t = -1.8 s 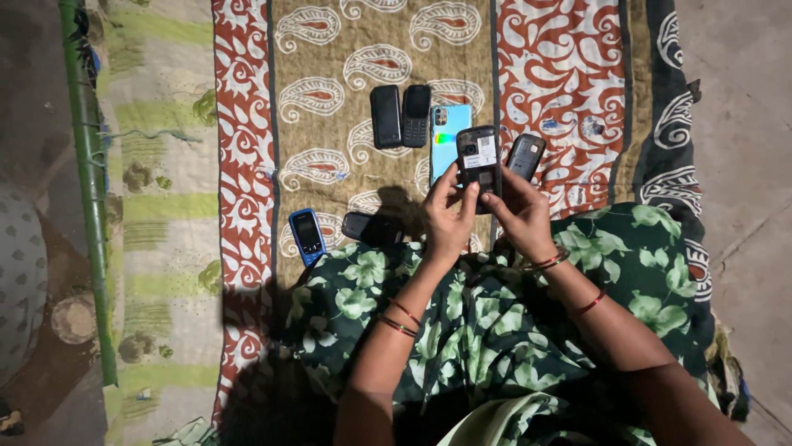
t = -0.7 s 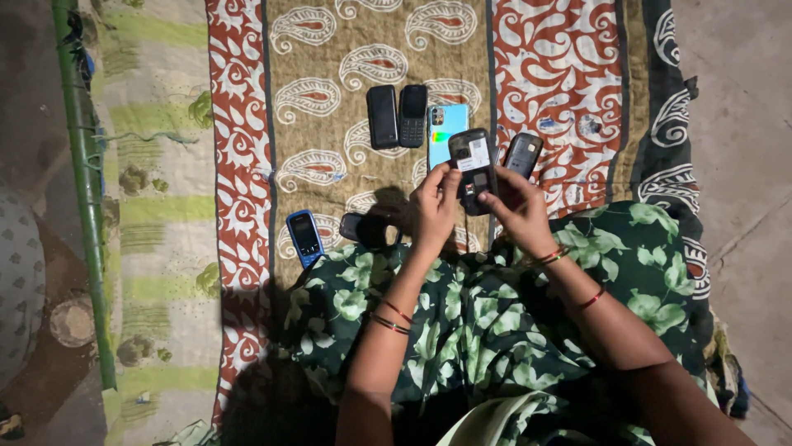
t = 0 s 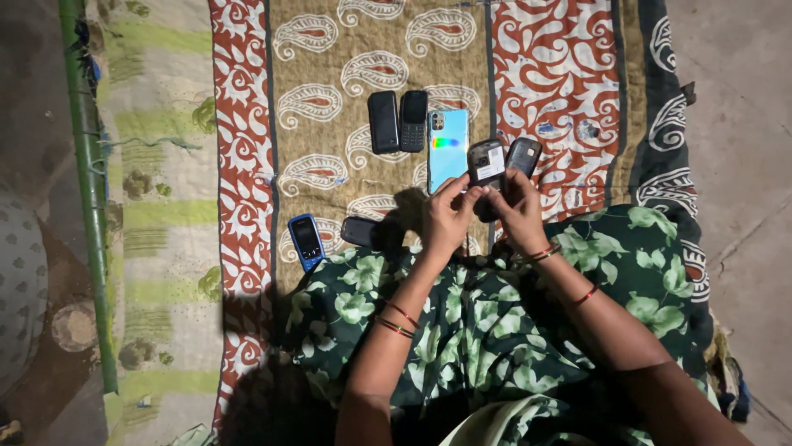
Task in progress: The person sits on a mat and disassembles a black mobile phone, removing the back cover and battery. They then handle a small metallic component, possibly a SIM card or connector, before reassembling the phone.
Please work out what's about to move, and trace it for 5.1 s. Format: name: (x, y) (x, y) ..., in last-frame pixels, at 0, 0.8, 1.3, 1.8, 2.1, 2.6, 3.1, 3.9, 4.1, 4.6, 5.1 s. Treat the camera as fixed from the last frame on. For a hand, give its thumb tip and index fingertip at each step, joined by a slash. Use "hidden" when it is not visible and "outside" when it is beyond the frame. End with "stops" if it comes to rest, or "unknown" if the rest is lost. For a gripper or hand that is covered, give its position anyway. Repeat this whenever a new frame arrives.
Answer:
black mobile phone with open back: (488, 177) (481, 176) (485, 176) (486, 177) (481, 176) (469, 176) (470, 177) stops
left hand: (480, 188)/(471, 174) (472, 187)/(464, 174) (475, 190)/(469, 177) (478, 190)/(468, 174) (475, 193)/(465, 171) (465, 187)/(439, 157) (464, 185)/(439, 153) (476, 190)/(452, 167) (475, 188)/(456, 166) (474, 188)/(459, 168) (469, 188)/(451, 159)
right hand: (487, 190)/(493, 178) (483, 197)/(489, 172) (485, 188)/(490, 172) (491, 195)/(493, 173) (489, 197)/(493, 168) (481, 203)/(481, 167) (484, 204)/(485, 168) (481, 196)/(487, 174) (481, 193)/(486, 171) (481, 193)/(487, 174) (501, 181)/(489, 168)

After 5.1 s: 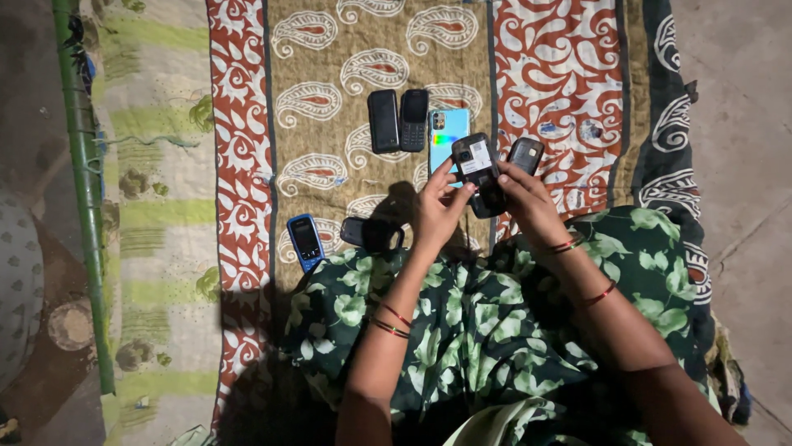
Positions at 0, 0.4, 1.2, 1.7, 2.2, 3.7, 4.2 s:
left hand: (471, 186)/(453, 157) (470, 187)/(446, 156) (476, 195)/(455, 155) (470, 192)/(447, 155) (462, 194)/(448, 167) (468, 189)/(468, 178) (470, 186)/(466, 179)
right hand: (505, 180)/(492, 166) (498, 185)/(486, 166) (495, 197)/(492, 162) (491, 198)/(492, 162) (481, 209)/(486, 169) stops

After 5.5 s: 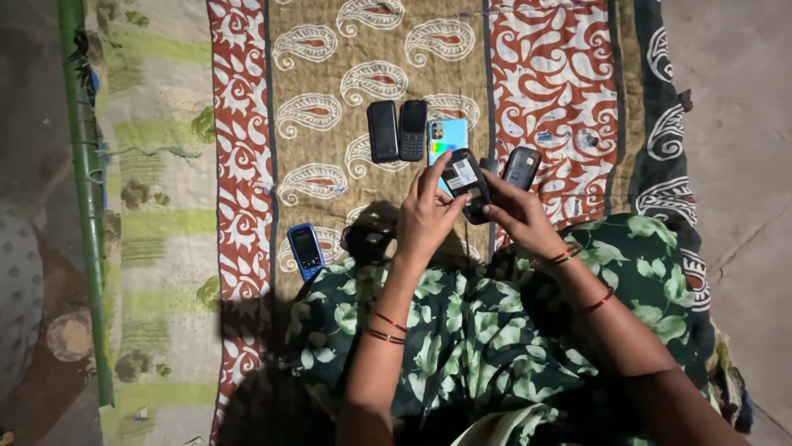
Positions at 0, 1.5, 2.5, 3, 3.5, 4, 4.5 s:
black mobile phone with open back: (469, 185) (469, 181) (470, 182) (475, 183) (479, 181) (487, 166) (483, 172)
left hand: (467, 197)/(447, 151) (460, 190)/(444, 139) (470, 194)/(449, 148) (473, 195)/(452, 147) (473, 190)/(445, 139) (478, 195)/(456, 157) (472, 195)/(461, 170)
right hand: (485, 210)/(481, 173) (478, 205)/(482, 166) (476, 203)/(482, 167) (477, 198)/(484, 174) (485, 198)/(491, 167) (500, 185)/(502, 158) (490, 196)/(499, 162)

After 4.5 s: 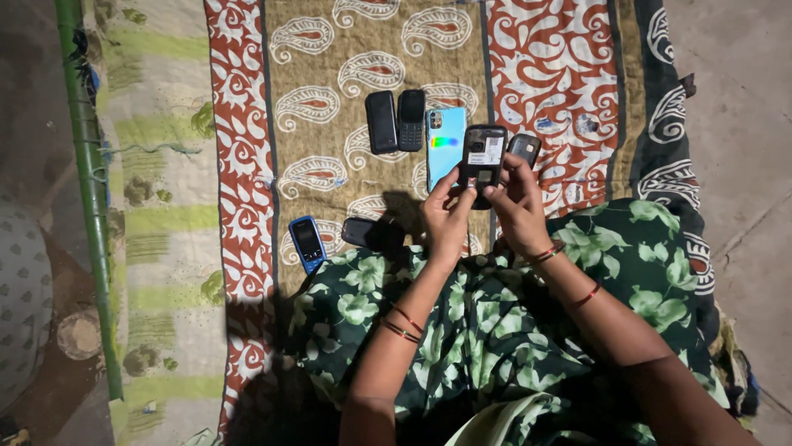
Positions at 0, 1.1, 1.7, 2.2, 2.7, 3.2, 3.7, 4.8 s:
black mobile phone with open back: (483, 166) (490, 168) (486, 170) (481, 174) (479, 175) (473, 180) (472, 181) (480, 178)
left hand: (472, 189)/(460, 165) (477, 191)/(471, 170) (474, 189)/(468, 183) (475, 189)/(467, 185) (471, 192)/(450, 167) (474, 194)/(438, 144) (467, 187)/(440, 144) (478, 187)/(450, 171)

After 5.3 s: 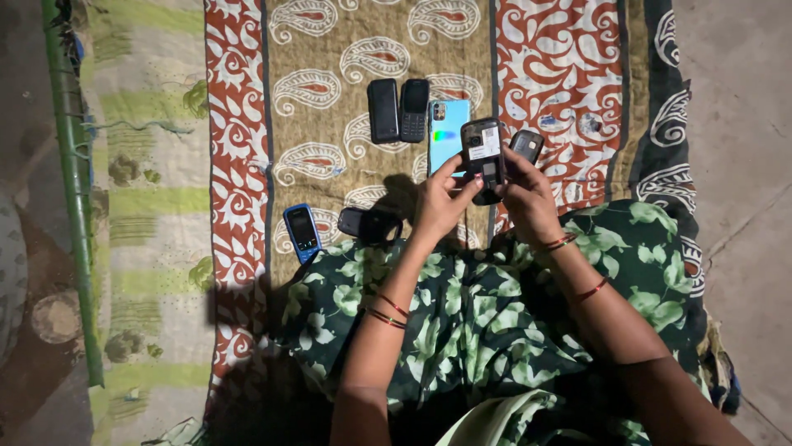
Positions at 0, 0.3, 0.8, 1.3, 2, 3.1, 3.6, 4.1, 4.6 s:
black mobile phone with open back: (484, 160) (494, 163) (495, 165) (497, 166) (483, 172) (480, 178) (486, 169) (478, 174) (490, 171)
left hand: (478, 183)/(467, 155) (480, 189)/(472, 159) (485, 192)/(476, 162) (487, 195)/(477, 166) (475, 184)/(448, 136) (476, 188)/(462, 136) (484, 190)/(450, 133) (472, 199)/(452, 143) (486, 194)/(459, 144)
right hand: (503, 189)/(500, 149) (497, 185)/(506, 149) (495, 184)/(507, 150) (496, 175)/(507, 153) (487, 191)/(491, 154) (483, 193)/(488, 171) (514, 165)/(494, 156) (501, 181)/(490, 161) (511, 169)/(495, 154)

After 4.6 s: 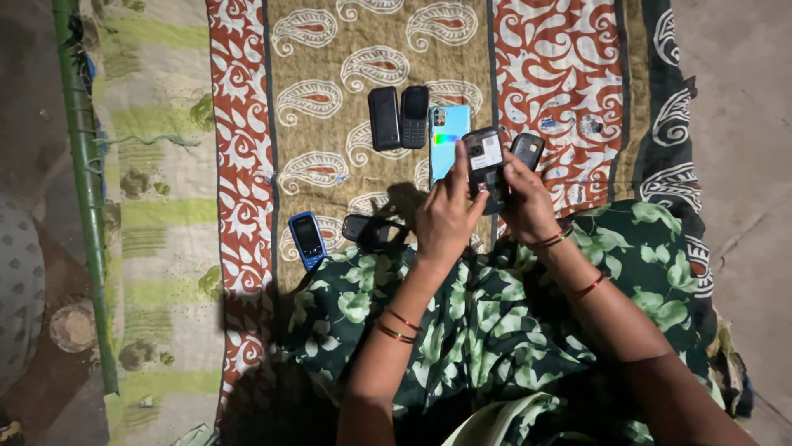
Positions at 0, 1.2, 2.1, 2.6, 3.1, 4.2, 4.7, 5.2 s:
black mobile phone with open back: (488, 170) (479, 165) (480, 169) (482, 161) (475, 161) (410, 168) (426, 173) (439, 171)
flat black phone battery: hidden hidden hidden hidden hidden (490, 161) (494, 166) (522, 149)
left hand: (484, 192)/(455, 143) (467, 182)/(460, 174) (470, 184)/(461, 170) (477, 181)/(467, 169) (474, 172)/(460, 176) (410, 158)/(397, 144) (403, 163)/(422, 153) (414, 163)/(436, 149)
right hand: (509, 167)/(493, 152) (495, 172)/(487, 155) (497, 176)/(489, 159) (501, 166)/(495, 147) (485, 176)/(489, 146) (493, 172)/(494, 143) (488, 164)/(491, 160) (536, 141)/(527, 135)

